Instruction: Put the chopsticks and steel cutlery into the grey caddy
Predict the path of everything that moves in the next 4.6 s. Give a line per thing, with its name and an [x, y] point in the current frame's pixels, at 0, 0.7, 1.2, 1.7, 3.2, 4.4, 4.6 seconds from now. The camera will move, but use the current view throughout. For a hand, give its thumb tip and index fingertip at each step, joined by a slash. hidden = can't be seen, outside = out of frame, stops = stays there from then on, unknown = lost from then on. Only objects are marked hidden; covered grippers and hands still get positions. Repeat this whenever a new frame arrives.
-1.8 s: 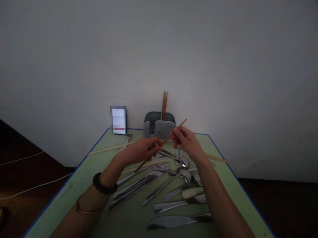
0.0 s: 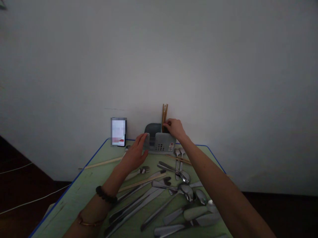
light wooden chopstick: [207, 174] [207, 174] [207, 174] [207, 174] [167, 170] [168, 170] [169, 168]
left hand: [146, 149]/[148, 133] [146, 149]/[147, 133] [146, 149]/[147, 133] [147, 150]/[148, 133] [156, 159]/[158, 152] [156, 159]/[153, 159] [155, 158]/[152, 159]
right hand: [164, 124]/[165, 124] [165, 122]/[166, 123] [165, 125]/[165, 125] [181, 143]/[180, 139] [173, 165]/[166, 166] [174, 160]/[174, 166] [181, 158]/[181, 162]

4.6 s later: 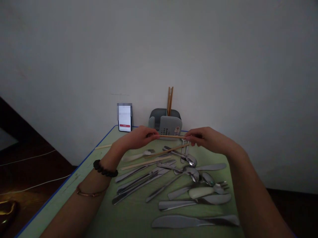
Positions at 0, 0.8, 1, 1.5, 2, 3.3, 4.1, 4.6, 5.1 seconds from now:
light wooden chopstick: [172, 137] [173, 133] [175, 131] [172, 127] [171, 124] [177, 107] [173, 109] stops
left hand: [159, 137]/[157, 140] [163, 134]/[162, 132] [164, 136]/[166, 132] [160, 127]/[158, 127] [159, 126]/[160, 124] [154, 131]/[156, 117] [154, 132]/[157, 117] [154, 132]/[157, 118] [160, 150]/[160, 147]
right hand: [186, 137]/[186, 143] [185, 135]/[184, 136] [186, 132]/[185, 132] [187, 128]/[186, 128] [184, 126]/[181, 126] [174, 110]/[174, 111] [175, 109]/[176, 113] [181, 132]/[181, 141] [189, 154]/[185, 150]

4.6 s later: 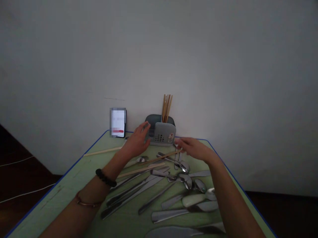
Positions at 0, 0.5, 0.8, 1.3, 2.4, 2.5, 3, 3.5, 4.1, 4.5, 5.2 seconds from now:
tan wooden chopstick: [155, 161] [155, 161] [160, 161] [161, 163] [175, 143] [175, 143] [167, 136] [165, 142] [166, 147] [165, 147] [171, 144]
left hand: [149, 139]/[152, 125] [154, 157]/[154, 154] [152, 161]/[149, 162] [156, 162]/[151, 165] [155, 153]/[158, 156] [154, 154]/[156, 158] [149, 132]/[149, 134] [153, 136]/[152, 137] [156, 140]/[145, 144] [161, 143]/[152, 147] [157, 135]/[155, 134]
right hand: [175, 139]/[175, 148] [182, 161]/[179, 156] [175, 163]/[173, 159] [173, 161]/[171, 161] [195, 128]/[194, 129] [195, 128]/[195, 128] [187, 136]/[190, 139] [180, 144]/[187, 147] [181, 147]/[180, 154] [176, 148]/[176, 151] [179, 147]/[179, 148]

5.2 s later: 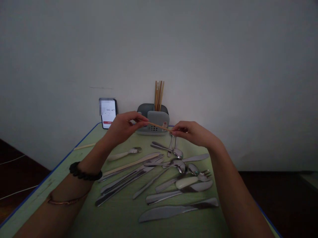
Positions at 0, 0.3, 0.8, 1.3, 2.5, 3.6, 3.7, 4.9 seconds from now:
tan wooden chopstick: [158, 126] [157, 124] [155, 117] [162, 110] [169, 106] [165, 99] [163, 99] [162, 102]
left hand: [148, 122]/[147, 122] [147, 119]/[144, 117] [137, 107]/[139, 110] [140, 120]/[142, 111] [150, 130]/[147, 138] [145, 126]/[143, 110] [145, 126]/[143, 111] [153, 135]/[155, 124]
right hand: [171, 133]/[172, 135] [170, 133]/[169, 136] [166, 127]/[164, 130] [158, 106]/[157, 110] [162, 107]/[165, 110] [163, 102]/[162, 102] [161, 102]/[161, 103] [177, 151]/[175, 145]

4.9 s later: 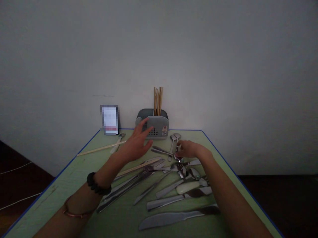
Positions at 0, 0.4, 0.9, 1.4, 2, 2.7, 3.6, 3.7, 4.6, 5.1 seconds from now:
pale chopsticks in clear wrapper: [102, 148] [102, 148] [102, 148] [102, 148] [102, 148] [102, 148] [104, 148] [104, 148] [138, 153] [151, 139]
large steel table knife: [179, 216] [179, 216] [179, 216] [179, 216] [179, 216] [179, 216] [179, 202] [182, 192] [181, 177] [181, 177]
steel soup spoon: [168, 153] [168, 153] [166, 155] [167, 155] [162, 148] [159, 147] [159, 147] [159, 147] hidden hidden
long-handled steel spoon: [156, 183] [156, 183] [156, 183] [156, 183] [156, 183] [151, 182] [150, 177] stops
left hand: [152, 140]/[154, 128] [159, 156]/[161, 150] [156, 154]/[157, 155] [157, 154]/[161, 153] [154, 149]/[158, 147] [168, 173]/[171, 157] [120, 146]/[117, 145] [119, 146]/[117, 145] [149, 147]/[142, 151] [151, 143]/[151, 151]
right hand: [177, 155]/[175, 149] [175, 157]/[174, 152] [177, 148]/[176, 146] [185, 147]/[179, 143] [192, 155]/[188, 146] [183, 161]/[183, 158] [175, 204]/[166, 179] [177, 193]/[169, 177] [152, 134]/[155, 141] [168, 112]/[167, 119]

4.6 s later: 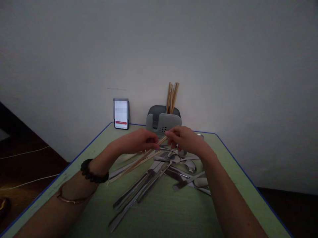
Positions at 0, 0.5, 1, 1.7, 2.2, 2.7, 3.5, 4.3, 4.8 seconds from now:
pale chopsticks in clear wrapper: [148, 151] [165, 139] [173, 129] [171, 130] [173, 129] [174, 128] [174, 128] [194, 100] [233, 62]
left hand: [161, 147]/[153, 151] [164, 143]/[163, 152] [163, 142]/[164, 146] [158, 148]/[156, 151] [156, 147]/[155, 149] [156, 149]/[155, 151] [156, 148]/[154, 149] [165, 122]/[163, 133] [164, 117]/[164, 121]
right hand: [165, 133]/[168, 141] [187, 110]/[184, 119] [187, 109]/[185, 114] [178, 117]/[178, 121] [183, 118]/[182, 116] [181, 118]/[181, 118] [181, 117]/[182, 117] [204, 101]/[202, 101] [231, 76]/[232, 77]

